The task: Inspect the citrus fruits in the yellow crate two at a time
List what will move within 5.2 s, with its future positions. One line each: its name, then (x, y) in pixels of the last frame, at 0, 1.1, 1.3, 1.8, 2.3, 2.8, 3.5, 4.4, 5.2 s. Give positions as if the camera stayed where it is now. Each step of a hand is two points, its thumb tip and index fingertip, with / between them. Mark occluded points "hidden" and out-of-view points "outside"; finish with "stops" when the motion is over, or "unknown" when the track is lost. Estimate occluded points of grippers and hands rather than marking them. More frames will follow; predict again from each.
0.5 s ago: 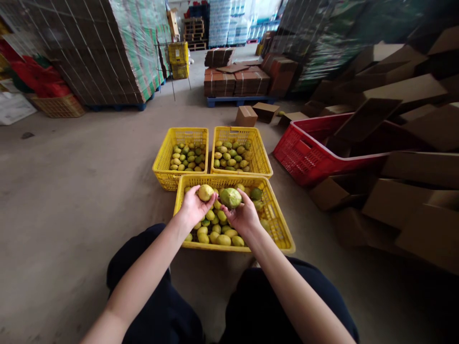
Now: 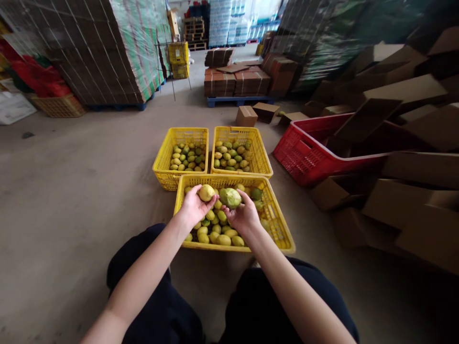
small yellow citrus fruit: (207, 193) (211, 183) (211, 183) (210, 183) (201, 186) (202, 189) (204, 192) (201, 198) (198, 192)
large bumpy green citrus fruit: (230, 198) (235, 186) (234, 186) (233, 187) (235, 191) (237, 200) (235, 203) (233, 204) (231, 201)
left hand: (202, 186)/(209, 185) (218, 191)/(214, 174) (219, 191)/(214, 174) (220, 192)/(213, 173) (201, 173)/(207, 174) (198, 177)/(210, 178) (200, 184)/(209, 182) (197, 188)/(203, 184) (193, 179)/(197, 182)
right hand: (234, 190)/(229, 190) (224, 197)/(246, 180) (224, 197)/(241, 184) (223, 196)/(241, 187) (240, 183)/(239, 179) (240, 186)/(237, 188) (239, 190)/(234, 192) (238, 187)/(232, 191) (238, 187)/(233, 190)

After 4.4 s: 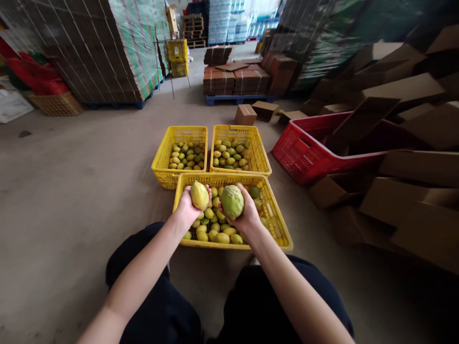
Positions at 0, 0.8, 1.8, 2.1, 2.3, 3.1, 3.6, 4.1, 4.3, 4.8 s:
small yellow citrus fruit: (199, 196) (197, 190) (201, 192) (215, 202) (214, 205) (207, 192) (208, 191) (205, 188) (209, 189) (224, 212)
large bumpy green citrus fruit: (232, 202) (229, 199) (233, 202) (236, 205) (235, 210) (225, 195) (228, 196) (236, 192) (235, 192) (255, 188)
left hand: (195, 187)/(201, 183) (191, 178)/(196, 181) (196, 177)/(206, 182) (206, 185)/(220, 199) (207, 191)/(215, 199) (202, 185)/(209, 181) (202, 183)/(207, 179) (201, 178)/(205, 168) (204, 178)/(208, 169) (227, 203)/(236, 203)
right hand: (236, 185)/(230, 190) (236, 185)/(231, 188) (243, 181)/(230, 190) (247, 193)/(230, 195) (243, 201)/(234, 199) (225, 186)/(225, 187) (229, 182)/(225, 187) (245, 181)/(240, 172) (245, 180)/(240, 173) (268, 177)/(257, 171)

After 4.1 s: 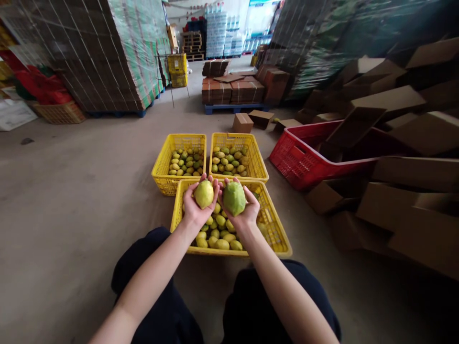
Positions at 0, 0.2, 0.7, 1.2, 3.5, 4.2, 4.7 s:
small yellow citrus fruit: (204, 194) (208, 194) (223, 217) (193, 158) hidden hidden hidden
large bumpy green citrus fruit: (234, 198) (233, 197) (252, 194) (267, 196) hidden hidden hidden
left hand: (200, 184)/(204, 175) (204, 184)/(207, 175) (226, 208)/(234, 208) (200, 205)/(200, 202) (184, 216)/(181, 209) (186, 177)/(186, 180) (174, 173)/(177, 177)
right hand: (242, 187)/(237, 179) (242, 186)/(238, 179) (265, 183)/(254, 177) (275, 186)/(268, 180) (232, 191)/(234, 192) (207, 216)/(210, 212) (205, 220)/(205, 217)

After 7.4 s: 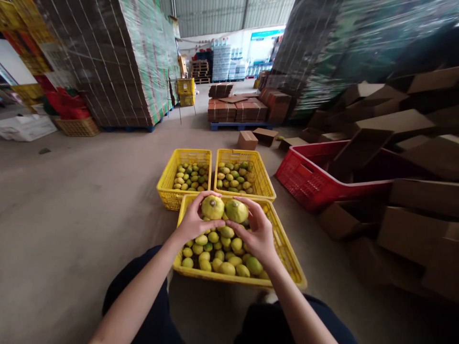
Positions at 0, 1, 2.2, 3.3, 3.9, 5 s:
large wrinkled yellow citrus fruit: (212, 207) (211, 216) (206, 219) (220, 220) (222, 222) (234, 209)
yellow-green citrus fruit: (236, 210) (228, 221) (215, 206) (202, 215) (206, 214) (215, 208)
left hand: (226, 225)/(218, 198) (208, 205)/(218, 215) (204, 201)/(215, 198) (193, 200)/(211, 210) (202, 202)/(209, 205) (225, 216)/(214, 202)
right hand: (228, 222)/(236, 200) (228, 207)/(226, 216) (201, 228)/(211, 206) (221, 228)/(224, 214) (222, 210)/(219, 217) (226, 209)/(234, 203)

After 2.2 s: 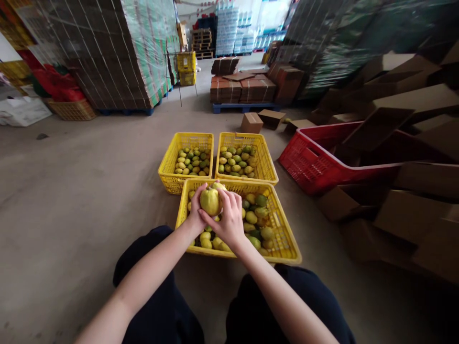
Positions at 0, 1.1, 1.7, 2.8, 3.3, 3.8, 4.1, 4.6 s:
large wrinkled yellow citrus fruit: (209, 202) (224, 202) (225, 205) (237, 192) (238, 198) (233, 204) stops
yellow-green citrus fruit: (218, 189) (205, 197) (209, 196) (218, 190) (219, 199) (206, 204) (202, 224) (202, 204)
left hand: (207, 184)/(218, 181) (196, 182)/(214, 192) (205, 185)/(212, 188) (228, 199)/(218, 185) (222, 191)/(224, 193) (205, 193)/(212, 199) (199, 210)/(207, 214) (200, 190)/(207, 192)
right hand: (204, 210)/(215, 189) (224, 210)/(228, 196) (225, 193)/(222, 200) (230, 191)/(238, 186) (234, 190)/(237, 188) (233, 192)/(229, 197) stops

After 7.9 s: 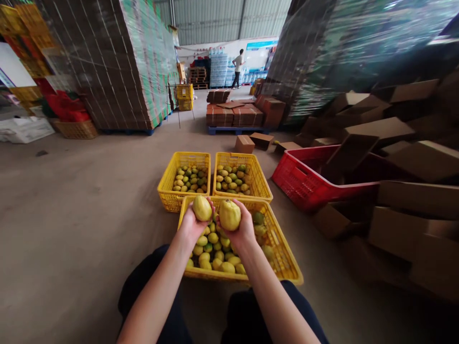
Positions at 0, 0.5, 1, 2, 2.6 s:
left hand: (197, 199)/(203, 196) (198, 200)/(204, 197) (198, 196)/(208, 203) (200, 199)/(210, 208) (198, 196)/(204, 197)

